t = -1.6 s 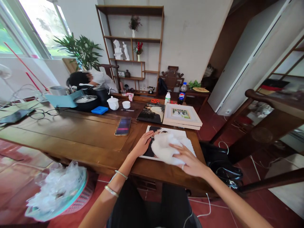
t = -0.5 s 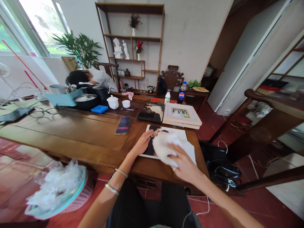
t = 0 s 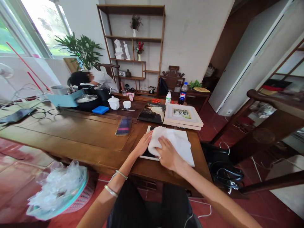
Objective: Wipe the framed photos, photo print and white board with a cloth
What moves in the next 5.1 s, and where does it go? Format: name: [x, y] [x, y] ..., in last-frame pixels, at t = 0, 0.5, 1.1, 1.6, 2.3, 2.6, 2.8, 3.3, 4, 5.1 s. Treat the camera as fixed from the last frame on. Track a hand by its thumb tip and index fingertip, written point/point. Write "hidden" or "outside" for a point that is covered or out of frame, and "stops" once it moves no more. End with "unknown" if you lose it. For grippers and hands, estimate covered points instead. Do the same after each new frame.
white cloth: [164, 141] [176, 153] [154, 127] [180, 136] [177, 134] [170, 159] [171, 146] [169, 149] [171, 142] [166, 155]
right hand: [160, 156]/[155, 147] [184, 169]/[172, 161] [158, 130]/[152, 127] [184, 149]/[175, 143] [178, 143]/[173, 138] [183, 175]/[171, 171] [180, 159]/[172, 156] [181, 165]/[171, 161] [179, 157]/[170, 151] [182, 171]/[167, 168]

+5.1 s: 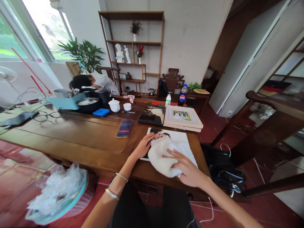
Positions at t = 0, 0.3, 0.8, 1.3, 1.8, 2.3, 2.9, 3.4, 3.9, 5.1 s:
white cloth: [166, 157] [178, 134] [168, 158] [166, 143] [173, 149] [156, 129] [179, 147] [179, 134] [173, 160] [176, 131]
right hand: [182, 173]/[167, 170] [181, 145]/[173, 139] [179, 179]/[165, 171] [165, 162]/[158, 153] [188, 163]/[175, 157] [161, 136]/[153, 133] [187, 165]/[174, 158] [184, 144]/[176, 139] [192, 176]/[178, 174] [182, 142]/[175, 137]

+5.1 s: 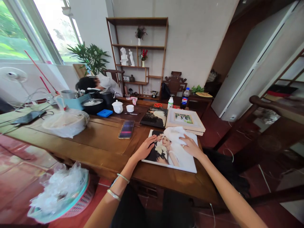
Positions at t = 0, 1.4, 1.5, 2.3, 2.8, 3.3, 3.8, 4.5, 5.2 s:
white cloth: [178, 134] [171, 157] [174, 149] [165, 162] [169, 135] [181, 138] [168, 167] [174, 157] [177, 140]
right hand: [184, 146]/[176, 140] [188, 171]/[177, 171] [187, 162]/[177, 160] [181, 179]/[167, 175] [166, 137]/[162, 133] [181, 143]/[177, 138] [179, 184]/[170, 180] [184, 176]/[172, 173] [183, 153]/[175, 148]

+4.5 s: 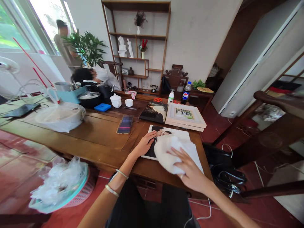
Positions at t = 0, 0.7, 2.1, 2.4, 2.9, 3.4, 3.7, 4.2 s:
white cloth: [174, 153] [178, 136] [172, 138] [174, 135] [171, 146] [163, 129] [159, 126] [170, 140]
right hand: [184, 172]/[172, 169] [184, 149]/[175, 144] [182, 152]/[173, 148] [181, 150]/[171, 145] [182, 164]/[170, 159] [168, 141]/[160, 134] [163, 135]/[156, 131] [172, 157]/[162, 150]

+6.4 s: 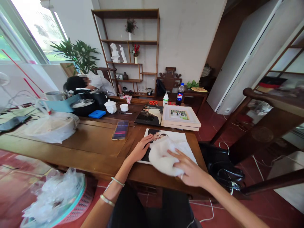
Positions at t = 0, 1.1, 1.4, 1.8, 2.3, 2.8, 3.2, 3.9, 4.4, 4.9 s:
white cloth: [168, 156] [172, 133] [170, 140] [165, 157] [169, 144] [167, 139] [168, 146] [167, 137] [168, 155] [160, 130]
right hand: [181, 172]/[170, 171] [178, 144]/[171, 138] [178, 154]/[168, 148] [179, 174]/[166, 168] [177, 157]/[166, 150] [177, 150]/[168, 146] [176, 164]/[165, 157] [166, 151]/[158, 144] [183, 170]/[171, 166] [164, 136]/[158, 133]

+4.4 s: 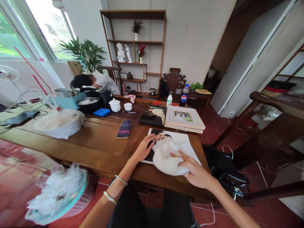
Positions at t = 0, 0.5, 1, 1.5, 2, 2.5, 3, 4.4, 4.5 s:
white cloth: [172, 156] [164, 131] [180, 134] [169, 165] [178, 137] [167, 159] [178, 140] [171, 145] [173, 138]
right hand: [187, 172]/[175, 168] [168, 137]/[162, 134] [185, 144]/[179, 138] [186, 184]/[172, 180] [182, 149]/[174, 142] [184, 176]/[171, 170] [184, 156]/[174, 148] [177, 159]/[171, 152] [176, 149]/[172, 144]

